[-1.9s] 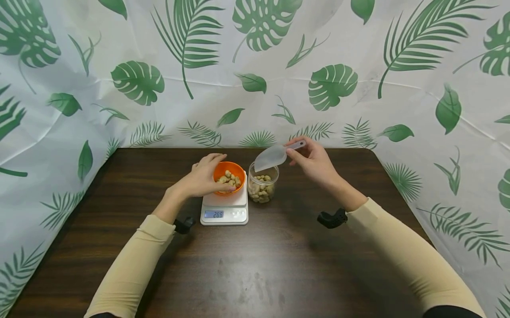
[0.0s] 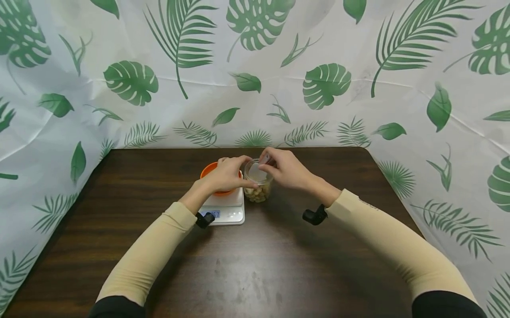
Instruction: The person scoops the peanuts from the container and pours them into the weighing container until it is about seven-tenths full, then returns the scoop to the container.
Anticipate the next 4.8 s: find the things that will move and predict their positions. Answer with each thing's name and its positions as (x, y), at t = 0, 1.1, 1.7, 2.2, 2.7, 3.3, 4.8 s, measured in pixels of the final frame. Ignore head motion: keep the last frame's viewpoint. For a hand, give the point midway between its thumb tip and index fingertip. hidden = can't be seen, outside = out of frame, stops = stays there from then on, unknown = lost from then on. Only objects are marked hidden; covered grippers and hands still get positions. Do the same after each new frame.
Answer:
translucent plastic scoop: (259, 170) (258, 169) (263, 165) (268, 163) stops
right hand: (268, 166) (270, 163) (280, 157) (287, 155) (290, 155) stops

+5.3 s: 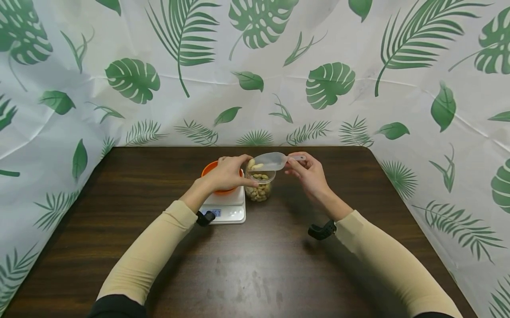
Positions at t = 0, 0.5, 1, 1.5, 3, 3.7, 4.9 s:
translucent plastic scoop: (274, 161) (272, 158) (262, 157) (254, 158) (266, 154) (271, 155) (264, 165)
small scoopful of peanuts: (254, 165) (252, 161) (241, 164) (235, 166) hidden hidden hidden
left hand: (265, 173) (262, 170) (245, 171) (231, 175) (230, 175) (243, 168) (261, 171)
right hand: (297, 157) (296, 152) (284, 151) (275, 151) (288, 146) (292, 147) (276, 160)

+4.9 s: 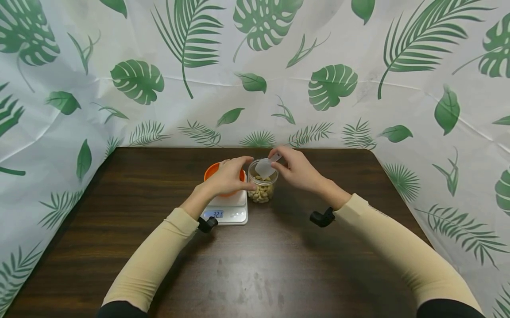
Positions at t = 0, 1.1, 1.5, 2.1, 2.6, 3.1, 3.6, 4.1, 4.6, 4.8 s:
translucent plastic scoop: (266, 166) (265, 171) (260, 173) (263, 170) (267, 167) (269, 166) (270, 165) (273, 164) stops
right hand: (278, 162) (274, 166) (269, 167) (277, 162) (285, 159) (288, 160) (290, 159) (294, 157) (299, 157) (300, 157)

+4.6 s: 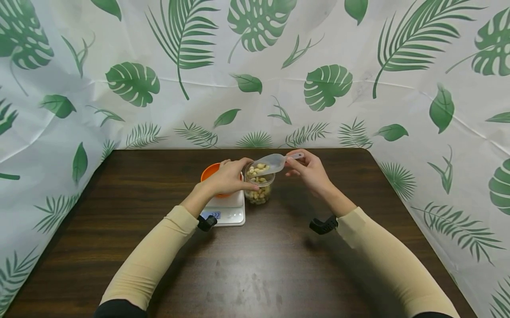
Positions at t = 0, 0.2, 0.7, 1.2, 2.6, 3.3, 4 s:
translucent plastic scoop: (273, 163) (273, 163) (275, 162) (274, 159) (253, 158) (242, 161) (250, 160)
larger scoopful of peanuts: (257, 169) (258, 169) (259, 167) (258, 164) (237, 165) (225, 174) hidden
left hand: (265, 175) (265, 175) (265, 175) (263, 172) (229, 177) stops
right hand: (295, 157) (296, 157) (298, 157) (298, 153) (275, 151) (262, 154) (270, 152)

